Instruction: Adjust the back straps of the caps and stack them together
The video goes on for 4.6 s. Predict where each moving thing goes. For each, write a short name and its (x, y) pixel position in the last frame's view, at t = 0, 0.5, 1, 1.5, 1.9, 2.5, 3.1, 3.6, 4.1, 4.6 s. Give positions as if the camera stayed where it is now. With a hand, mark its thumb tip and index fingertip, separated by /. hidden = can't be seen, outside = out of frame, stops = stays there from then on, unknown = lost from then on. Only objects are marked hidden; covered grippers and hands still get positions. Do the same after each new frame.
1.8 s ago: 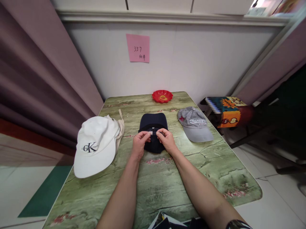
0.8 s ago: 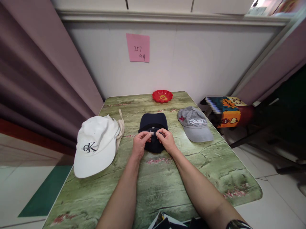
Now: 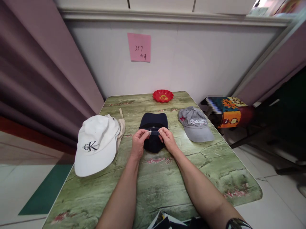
right hand: (159, 131)/(158, 135) (157, 133)/(156, 134) (156, 133)/(156, 135) (156, 134)/(155, 135) (156, 134)/(156, 136) (157, 134)/(156, 136) (156, 134)/(156, 137) (163, 131)/(160, 130) (167, 128)/(166, 133) (157, 135)/(156, 129)

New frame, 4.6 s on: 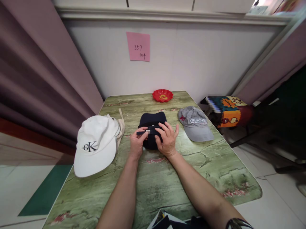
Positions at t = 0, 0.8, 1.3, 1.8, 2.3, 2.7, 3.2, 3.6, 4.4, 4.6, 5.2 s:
left hand: (148, 132)/(147, 134) (153, 135)/(152, 135) (155, 135)/(153, 135) (153, 135)/(151, 129) (153, 135)/(153, 134) (149, 136)/(149, 136) (147, 133)/(147, 136) (136, 130)/(140, 132) (149, 136)/(148, 135) (148, 136)/(150, 133) (150, 136)/(151, 134)
right hand: (157, 135)/(156, 129) (155, 134)/(155, 133) (155, 134)/(154, 134) (157, 133)/(156, 133) (156, 133)/(155, 134) (158, 132)/(158, 135) (158, 132)/(159, 135) (163, 130)/(160, 133) (155, 137)/(154, 131) (152, 139)/(154, 131) (153, 137)/(153, 136)

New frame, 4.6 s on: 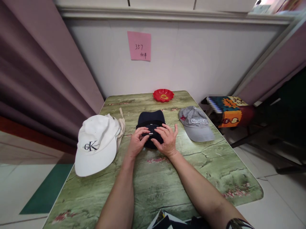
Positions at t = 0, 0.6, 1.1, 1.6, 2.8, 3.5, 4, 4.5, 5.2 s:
left hand: (149, 136)/(150, 133) (151, 136)/(151, 134) (148, 132)/(141, 128) (151, 133)/(148, 132) (152, 133)/(151, 135) (152, 134)/(151, 135) (150, 132)/(148, 134) (143, 134)/(141, 136) (147, 135)/(147, 136)
right hand: (152, 138)/(154, 131) (154, 137)/(153, 135) (156, 133)/(156, 133) (156, 133)/(155, 131) (153, 135)/(153, 134) (154, 136)/(154, 134) (153, 135)/(154, 133) (163, 130)/(159, 135) (159, 130)/(161, 136)

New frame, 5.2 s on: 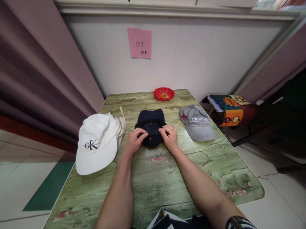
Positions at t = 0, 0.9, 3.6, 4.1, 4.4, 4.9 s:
navy baseball cap: (151, 128) (150, 128) (165, 173) (159, 153) (170, 145) (197, 120)
left hand: (148, 134)/(147, 135) (138, 138)/(140, 136) (150, 155)/(160, 152) (144, 152)/(148, 144) (148, 150)/(157, 144) (157, 161)/(158, 157)
right hand: (160, 129)/(161, 135) (168, 131)/(160, 126) (191, 140)/(180, 140) (187, 150)/(173, 151) (191, 150)/(188, 143) (213, 125)/(213, 124)

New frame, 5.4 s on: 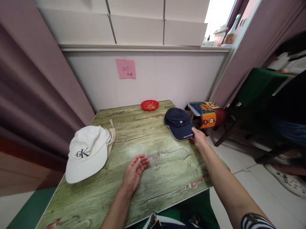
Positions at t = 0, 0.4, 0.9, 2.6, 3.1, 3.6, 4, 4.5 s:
white CK logo cap: (88, 153) (88, 153) (88, 153) hidden (133, 136) (150, 142) (150, 147) (150, 150)
right hand: (192, 128)/(192, 129) (189, 129)/(197, 126) (175, 131)/(189, 123) (157, 133)/(156, 133) (159, 131)/(149, 134) (157, 134)/(149, 137) (160, 133)/(149, 137) (164, 131)/(157, 130)

